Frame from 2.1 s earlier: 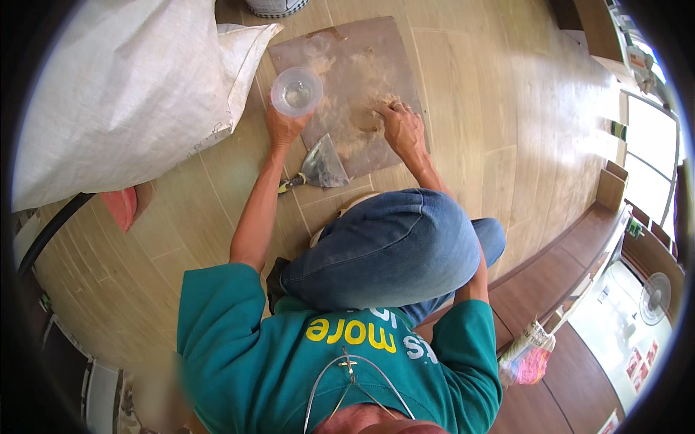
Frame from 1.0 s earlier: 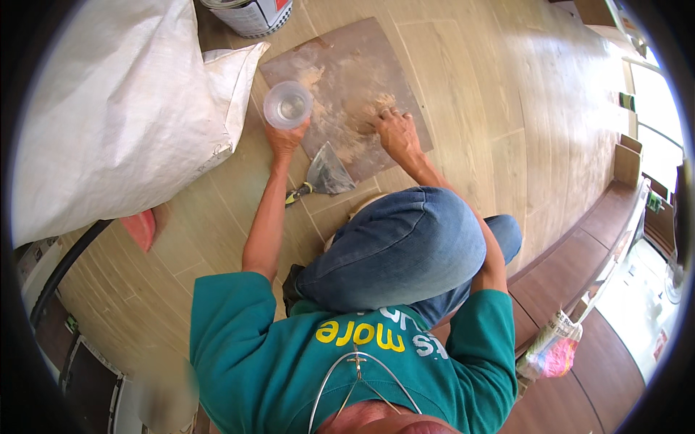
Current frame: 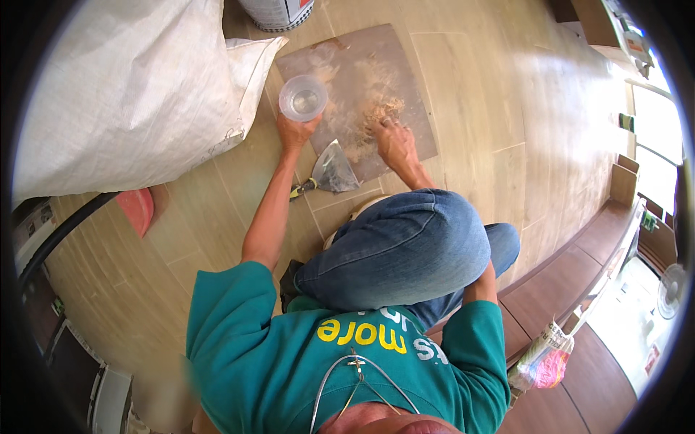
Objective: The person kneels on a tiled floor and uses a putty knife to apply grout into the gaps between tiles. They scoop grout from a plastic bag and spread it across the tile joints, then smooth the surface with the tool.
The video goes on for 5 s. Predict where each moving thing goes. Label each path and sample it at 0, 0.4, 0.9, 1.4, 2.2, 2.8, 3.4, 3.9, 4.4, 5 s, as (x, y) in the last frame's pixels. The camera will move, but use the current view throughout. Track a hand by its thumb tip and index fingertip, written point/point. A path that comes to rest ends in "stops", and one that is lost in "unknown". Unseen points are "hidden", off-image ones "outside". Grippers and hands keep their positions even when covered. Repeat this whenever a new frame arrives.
flat metal scraper with black grip: (380, 122) (390, 118) (376, 120) (386, 117) (378, 121) (385, 119) (382, 114) (394, 113) (384, 104) (371, 122)
left hand: (323, 110)/(302, 92) (324, 108)/(303, 91) (316, 113)/(295, 98) (321, 109)/(299, 92) (319, 113)/(297, 97) (321, 111)/(301, 94) (317, 112)/(299, 97) (320, 111)/(299, 94) (311, 107)/(286, 87) (294, 102)/(277, 88)
right hand: (381, 133)/(372, 125) (400, 123)/(391, 115) (382, 126)/(371, 121) (398, 122)/(395, 116) (386, 127)/(375, 119) (394, 126)/(380, 120) (391, 117)/(381, 104) (405, 117)/(400, 104) (388, 108)/(388, 105) (361, 134)/(359, 126)

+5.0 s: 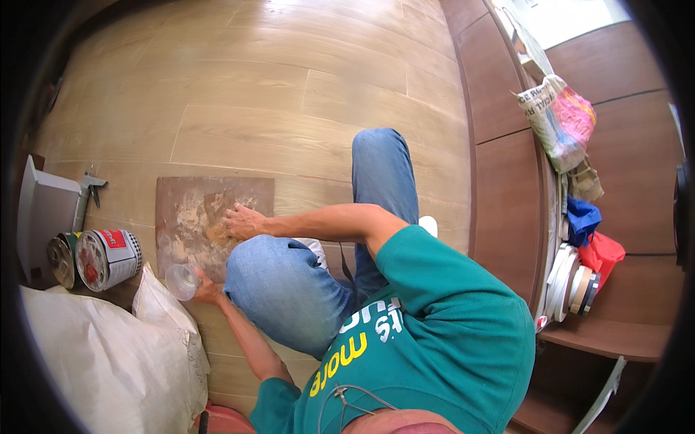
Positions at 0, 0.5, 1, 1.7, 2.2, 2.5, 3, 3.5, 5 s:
flat metal scraper with black grip: (229, 221) (223, 202) (235, 215) (217, 224) (227, 212) (213, 217) (216, 203) (221, 224) (222, 220)
left hand: (197, 271)/(183, 277) (231, 290)/(213, 294) (254, 291)/(241, 291) (233, 274)/(237, 277) (229, 265)/(235, 268) (227, 269)/(234, 272) (223, 271)/(232, 272) (222, 269)/(230, 272) (223, 262)/(227, 265)
right hand: (235, 235)/(230, 233) (231, 205)/(231, 205) (232, 216)/(229, 208) (230, 220)/(218, 221) (250, 200)/(233, 217) (227, 211)/(212, 213) (226, 199)/(210, 194) (241, 211)/(225, 224) (244, 210)/(228, 224)

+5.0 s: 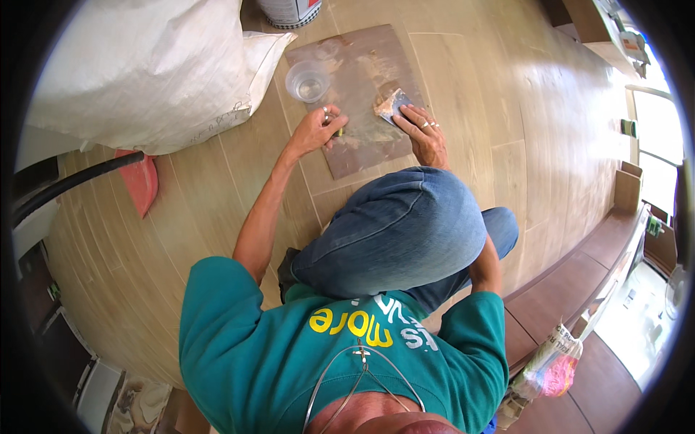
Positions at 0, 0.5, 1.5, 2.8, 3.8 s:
putty knife with yellow-black handle: (358, 126) (347, 123) (333, 133) (341, 128) (556, 120)
flat metal scraper with black grip: (395, 107) (407, 107) (387, 116) (401, 98) (527, 207)
left hand: (346, 119)/(340, 124) (336, 122)/(330, 120) (321, 135)/(315, 137) (327, 120)/(324, 120) (556, 127)/(551, 115)
right hand: (411, 127)/(396, 115) (420, 105)/(414, 98) (392, 108)/(386, 104) (416, 102)/(408, 94) (538, 206)/(526, 194)

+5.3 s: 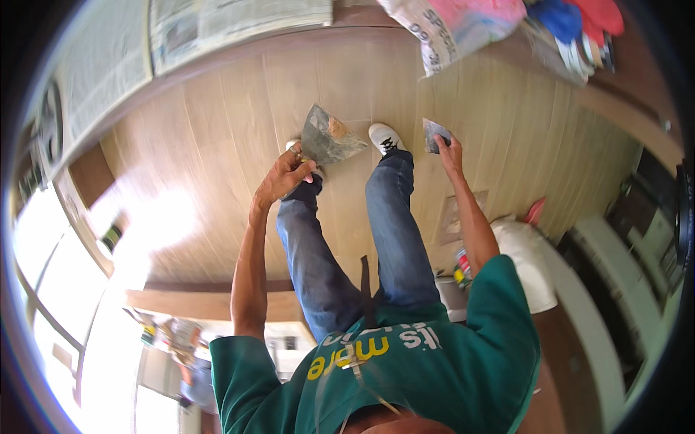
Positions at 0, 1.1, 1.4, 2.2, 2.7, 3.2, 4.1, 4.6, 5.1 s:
putty knife with yellow-black handle: (324, 143) (407, 100) (398, 82) (391, 75) (386, 71) (374, 75) (372, 78) stops
flat metal scraper with black grip: (435, 136) (431, 129) (422, 101) (412, 100) (395, 88) (427, 70) (419, 53) (424, 54) (431, 58)
left hand: (314, 166)/(315, 152) (403, 96)/(396, 99) (394, 80)/(391, 83) (386, 75)/(383, 77) (380, 73)/(377, 75) (366, 73)/(364, 77) (364, 76)/(360, 81) stops
right hand: (434, 134)/(436, 131) (432, 142)/(431, 128) (425, 113)/(419, 100) (416, 99)/(416, 95) (402, 89)/(402, 85) (428, 69)/(431, 69) (420, 61)/(422, 53) (422, 57)/(424, 50) (429, 62)/(430, 55)

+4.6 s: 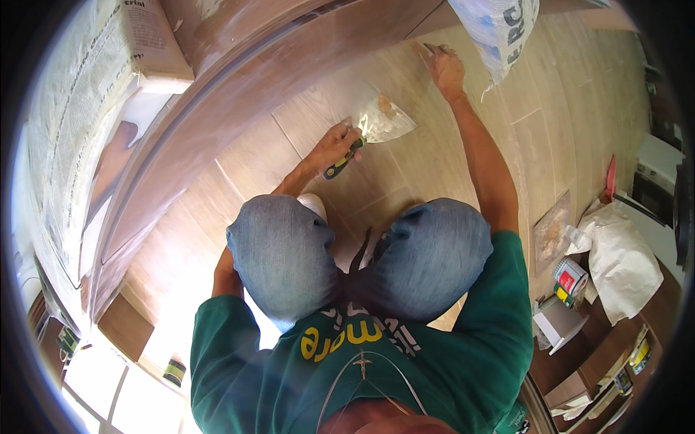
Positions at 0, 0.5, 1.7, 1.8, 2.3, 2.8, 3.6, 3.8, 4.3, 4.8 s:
putty knife with yellow-black handle: (377, 125) (383, 127) (376, 123) (379, 126) (377, 130) (379, 140) (386, 143) (395, 151) (393, 137) (388, 137)
flat metal scraper with black grip: (428, 52) (439, 54) (434, 72) (436, 92) (439, 106) (442, 111) (447, 119) (429, 140) (448, 135) (454, 88)
left hand: (359, 129)/(362, 136) (365, 130)/(365, 138) (360, 128)/(363, 136) (361, 130)/(363, 138) (358, 130)/(365, 139) (356, 141)/(366, 145) (365, 140)/(371, 147) (371, 143)/(380, 150) (372, 136)/(378, 139) (369, 138)/(374, 144)
right hand: (427, 57)/(424, 47) (439, 61)/(435, 50) (434, 78)/(429, 70) (438, 96)/(430, 88) (448, 111)/(437, 101) (433, 47)/(442, 43) (454, 107)/(441, 102) (437, 133)/(423, 125) (454, 131)/(448, 123) (453, 84)/(453, 81)

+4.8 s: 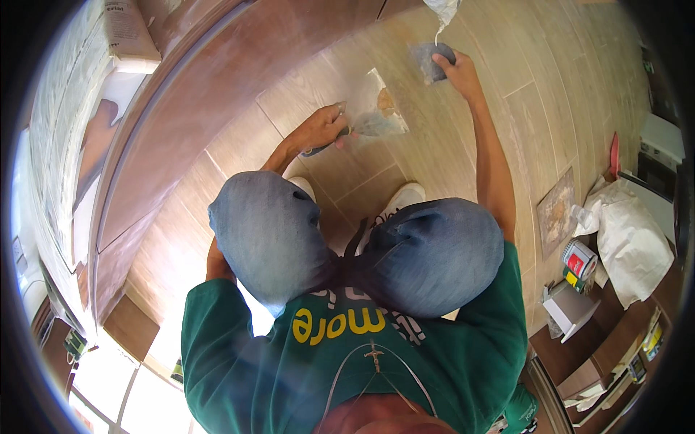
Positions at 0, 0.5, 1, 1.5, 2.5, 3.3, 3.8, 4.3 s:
putty knife with yellow-black handle: (368, 114) (361, 119) (364, 120) (365, 122) (363, 124) (367, 125) (368, 123) (371, 128)
flat metal scraper with black grip: (434, 62) (425, 52) (441, 60) (428, 56) (438, 70) (452, 93) (430, 116) (417, 121)
right hand: (433, 58)/(433, 56) (429, 45)/(436, 46) (441, 57)/(444, 55) (431, 50)/(435, 47) (440, 66)/(444, 64) (454, 85)/(456, 83) (435, 109)/(431, 105) (427, 116)/(428, 111)

